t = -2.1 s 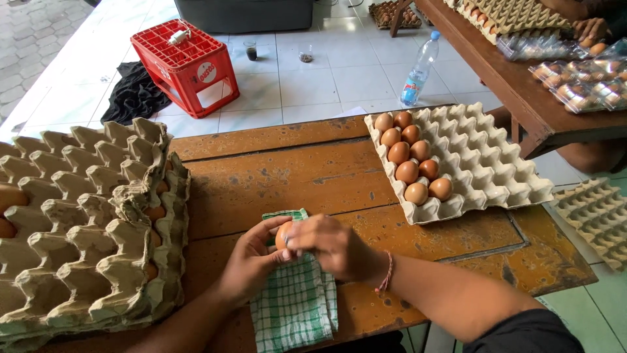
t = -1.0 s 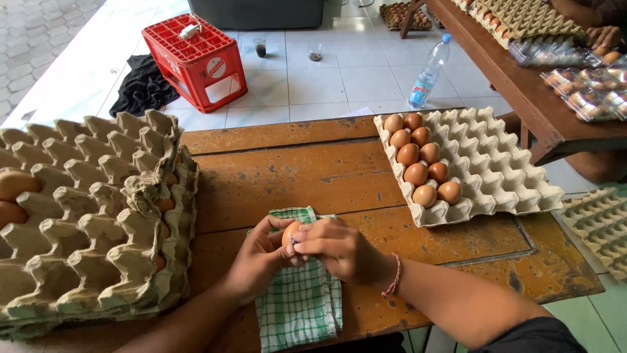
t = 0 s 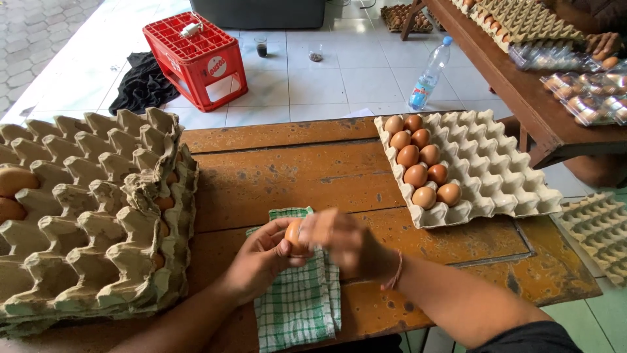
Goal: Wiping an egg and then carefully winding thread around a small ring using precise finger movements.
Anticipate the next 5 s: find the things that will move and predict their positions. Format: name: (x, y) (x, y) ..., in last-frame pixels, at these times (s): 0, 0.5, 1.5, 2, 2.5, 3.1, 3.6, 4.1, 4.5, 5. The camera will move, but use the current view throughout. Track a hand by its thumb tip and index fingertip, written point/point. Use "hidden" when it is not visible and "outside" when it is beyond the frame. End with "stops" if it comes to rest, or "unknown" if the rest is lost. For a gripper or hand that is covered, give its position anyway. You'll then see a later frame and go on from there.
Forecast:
small steel wool scrubber: (305, 234) (304, 227) (294, 255) (292, 255) (292, 254) (291, 254) (293, 254) (304, 246) (311, 230) (310, 233)
left hand: (289, 244)/(304, 228) (291, 244)/(302, 223) (286, 240)/(301, 230) (287, 241)/(299, 224) (286, 242)/(295, 227) (287, 242)/(296, 227) (289, 238)/(300, 212) (288, 235)/(299, 221) (293, 250)/(306, 227) (293, 245)/(308, 225)
right hand: (325, 232)/(303, 240) (322, 232)/(307, 237) (311, 264)/(294, 263) (309, 264)/(298, 268) (310, 262)/(293, 262) (306, 256)/(297, 260) (305, 260)/(296, 266) (309, 245)/(300, 242) (321, 224)/(305, 223) (330, 226)/(306, 230)

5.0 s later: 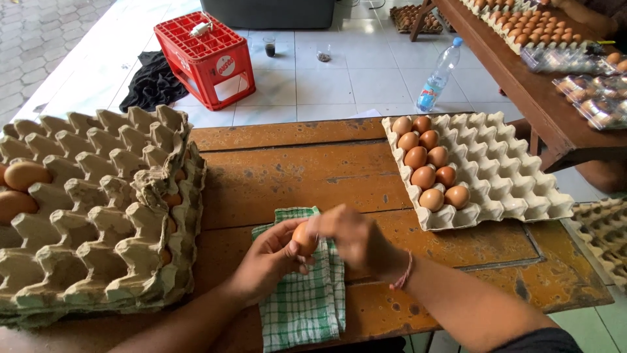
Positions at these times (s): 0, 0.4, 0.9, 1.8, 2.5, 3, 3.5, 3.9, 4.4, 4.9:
small steel wool scrubber: (316, 233) (308, 237) (309, 228) (308, 239) (306, 235) (314, 240) (310, 241) (307, 241) stops
left hand: (298, 245)/(314, 225) (294, 243)/(310, 225) (287, 229)/(305, 223) (293, 238)/(310, 230) (294, 239)/(308, 224) (297, 243)/(308, 223) (297, 243)/(306, 221) (297, 243)/(307, 221) (298, 249)/(306, 223) (297, 238)/(307, 224)
right hand: (336, 227)/(312, 230) (319, 243)/(309, 244) (315, 247)/(306, 226) (327, 231)/(307, 244) (329, 230)/(306, 239) (324, 234)/(308, 229) (325, 238)/(307, 237) (325, 233)/(309, 243) stops

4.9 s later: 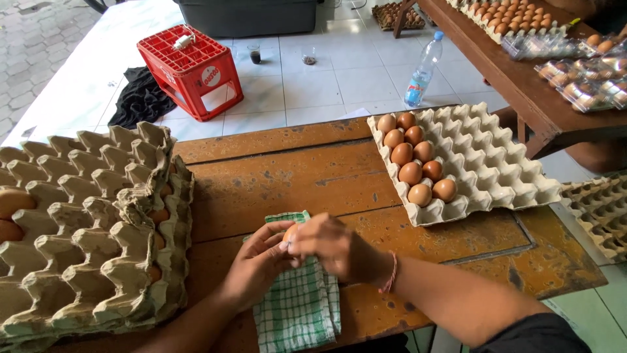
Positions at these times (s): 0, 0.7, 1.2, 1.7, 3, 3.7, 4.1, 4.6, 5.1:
brown egg: (292, 237) (289, 240) (291, 245) stops
small steel wool scrubber: (291, 248) (293, 249) (299, 245) (305, 239) (302, 239) (300, 248) (306, 235) (307, 239) (300, 248)
left hand: (286, 244)/(295, 229) (288, 255)/(301, 232) (291, 257)/(300, 233) (290, 257)/(300, 234) (295, 258)/(293, 235) (297, 262)/(302, 234) (292, 255)/(300, 234) (298, 264)/(301, 238) (300, 266)/(295, 239)
right hand: (315, 240)/(294, 252) (314, 240)/(296, 252) (313, 235)/(294, 242) (309, 233)/(299, 238) (307, 235)/(293, 234) (307, 247)/(298, 245) (312, 228)/(299, 231) (309, 232)/(301, 236) (325, 236)/(300, 250)

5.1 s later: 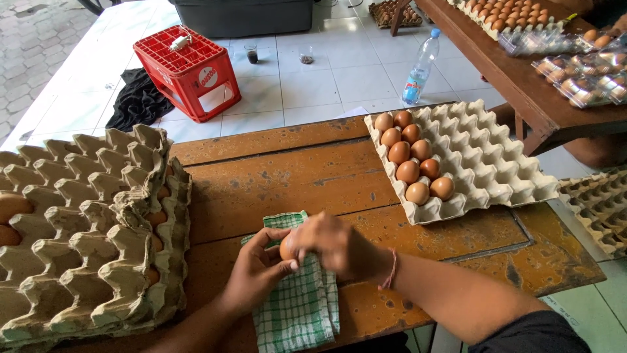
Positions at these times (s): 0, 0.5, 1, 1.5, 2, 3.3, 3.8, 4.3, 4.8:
brown egg: (291, 249) (292, 249) (292, 246) (293, 249) (291, 249) (292, 250) (287, 243) (287, 241) (282, 239)
small steel wool scrubber: (298, 248) (300, 248) (290, 262) (293, 246) (292, 244) (302, 243) (290, 252) (302, 242) (297, 236)
left hand: (298, 266)/(292, 239) (294, 262)/(300, 233) (292, 261)/(299, 237) (292, 262)/(299, 238) (291, 261)/(299, 238) (291, 262)/(295, 241) (289, 257)/(291, 239) (288, 259)/(294, 227) (278, 255)/(283, 229)
right hand: (322, 236)/(298, 251) (311, 240)/(297, 246) (301, 261)/(292, 271) (305, 250)/(293, 254) (301, 248)/(294, 253) (309, 231)/(295, 237) (307, 242)/(288, 257) (309, 235)/(302, 243) (308, 238)/(294, 243)

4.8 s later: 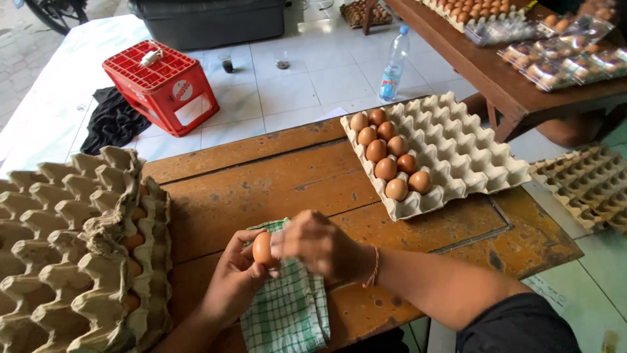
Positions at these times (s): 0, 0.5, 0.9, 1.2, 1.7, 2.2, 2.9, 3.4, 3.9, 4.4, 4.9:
small steel wool scrubber: (277, 245) (274, 246) (271, 256) (274, 250) (275, 248) (274, 257) (270, 264) (271, 260) (276, 257) (273, 241) (277, 247)
left hand: (260, 266)/(265, 239) (261, 267)/(266, 241) (265, 266)/(261, 243) (267, 264)/(254, 247) (269, 263)/(273, 229) (271, 266)/(271, 246) (266, 265)/(265, 248) (266, 264)/(263, 251) (270, 268)/(264, 252) (265, 262)/(263, 248) (262, 260)/(272, 236)
right hand: (288, 246)/(275, 253) (287, 249)/(277, 253) (289, 255)/(274, 266) (290, 249)/(278, 258) (287, 249)/(278, 253) (298, 263)/(282, 265) (288, 261)/(277, 274) (292, 253)/(275, 267) (287, 252)/(277, 261) (286, 247)/(277, 250) (291, 243)/(279, 250)

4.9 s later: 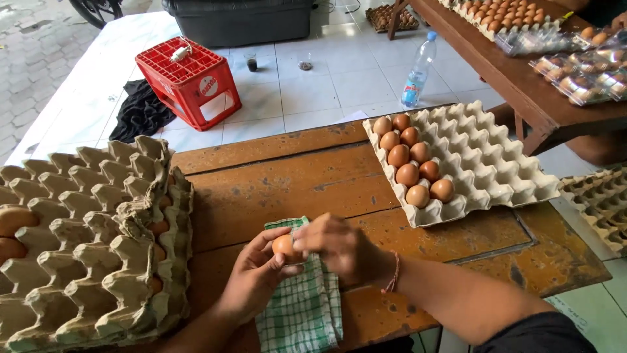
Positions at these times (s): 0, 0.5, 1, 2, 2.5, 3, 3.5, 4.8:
brown egg: (285, 249) (293, 253) (290, 247) (289, 248) (295, 255) (296, 258) (294, 257) (282, 246)
small steel wool scrubber: (297, 244) (299, 240) (308, 270) (301, 250) (309, 242) (308, 261) (304, 265) (293, 249)
left hand: (281, 256)/(291, 234) (283, 257)/(296, 237) (281, 251)/(288, 229) (284, 258)/(296, 233) (288, 260)/(304, 231) (296, 271)/(299, 233) (294, 272)/(297, 235) (279, 255)/(279, 240)
right hand: (311, 242)/(299, 247) (306, 241)/(300, 243) (316, 266)/(310, 267) (317, 246)/(301, 264) (309, 237)/(299, 238) (310, 257)/(326, 245) (304, 259)/(301, 249) (318, 248)/(295, 264)

